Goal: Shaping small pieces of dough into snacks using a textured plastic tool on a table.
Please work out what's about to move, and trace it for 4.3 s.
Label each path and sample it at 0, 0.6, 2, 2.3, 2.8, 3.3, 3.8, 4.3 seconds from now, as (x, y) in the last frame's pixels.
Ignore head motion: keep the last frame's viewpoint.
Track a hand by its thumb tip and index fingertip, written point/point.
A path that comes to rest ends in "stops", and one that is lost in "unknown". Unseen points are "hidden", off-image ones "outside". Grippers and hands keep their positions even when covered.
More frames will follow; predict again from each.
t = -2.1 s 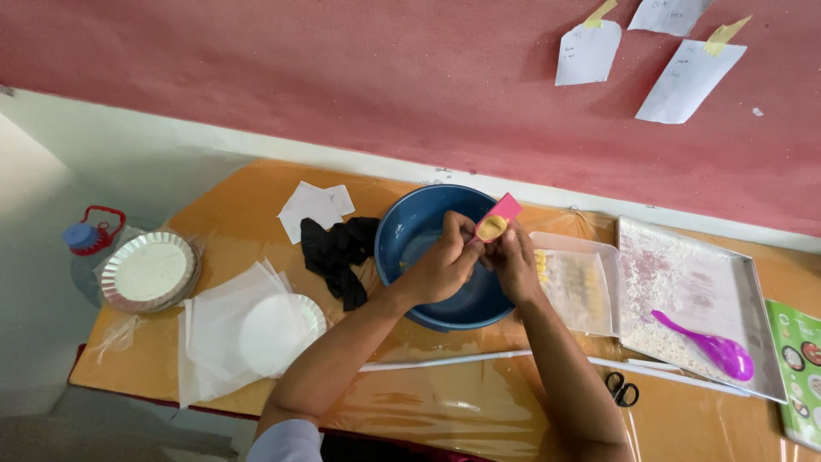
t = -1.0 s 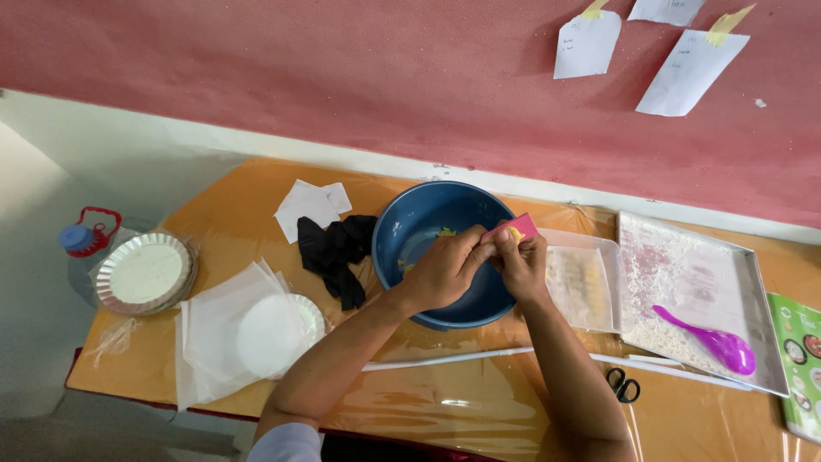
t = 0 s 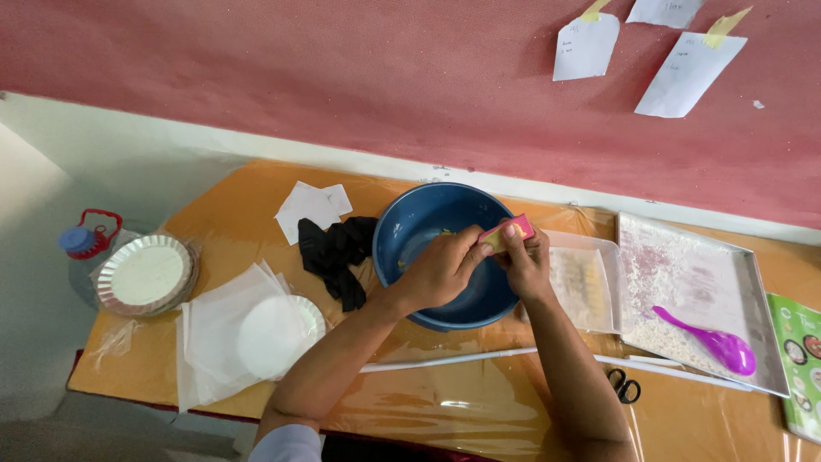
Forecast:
left hand: (488, 243)/(482, 258) (486, 244)/(479, 260) (474, 255)/(477, 271) (478, 247)/(471, 271) stops
right hand: (509, 225)/(497, 237) (512, 222)/(508, 240) (517, 225)/(497, 250) (518, 218)/(505, 245) (514, 224)/(504, 248) (513, 226)/(497, 252) stops

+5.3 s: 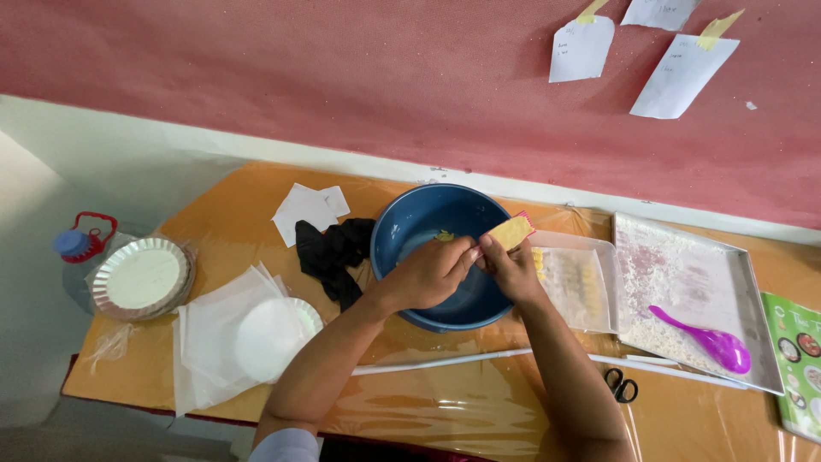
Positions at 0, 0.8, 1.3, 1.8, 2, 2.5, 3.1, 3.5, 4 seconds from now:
right hand: (483, 233)/(487, 257) (528, 213)/(511, 234) (536, 212)/(513, 235) (520, 241)/(529, 194) (513, 248)/(520, 210) (517, 239)/(520, 224) (509, 244)/(498, 221) (507, 238)/(500, 221) (494, 247)/(495, 219)

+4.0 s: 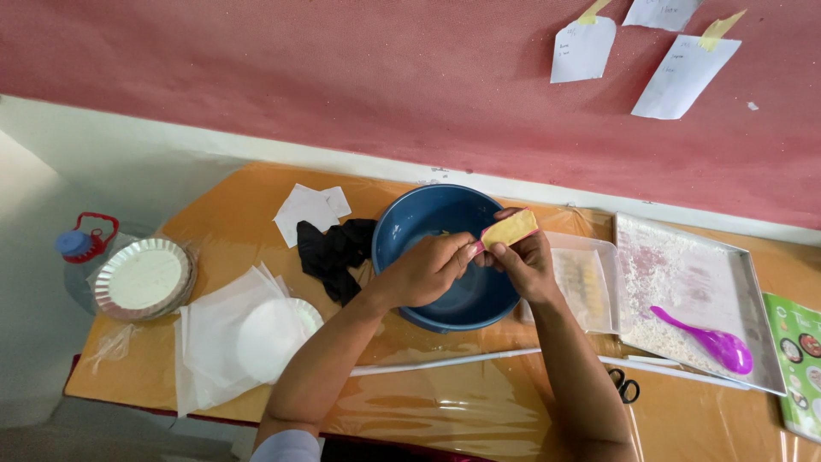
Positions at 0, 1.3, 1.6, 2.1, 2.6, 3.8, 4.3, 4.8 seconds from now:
pink plastic shaping paddle: (505, 232) (505, 232) (505, 232) (499, 217) (498, 216) (501, 217) (498, 215) (502, 221)
yellow dough piece: (509, 228) (507, 231) (507, 231) (504, 215) (505, 213) (506, 215) (503, 213) (508, 219)
left hand: (474, 241)/(465, 271) (475, 239)/(466, 267) (477, 240)/(468, 267) (467, 243)/(475, 243) (467, 244)/(484, 241) (472, 239)/(472, 250) (471, 239)/(461, 254) (475, 243)/(466, 257)
right hand: (495, 246)/(496, 218) (528, 224)/(494, 211) (528, 226)/(494, 210) (480, 231)/(526, 180) (483, 222)/(517, 180) (487, 236)/(553, 171) (490, 235)/(559, 169) (476, 232)/(554, 175)

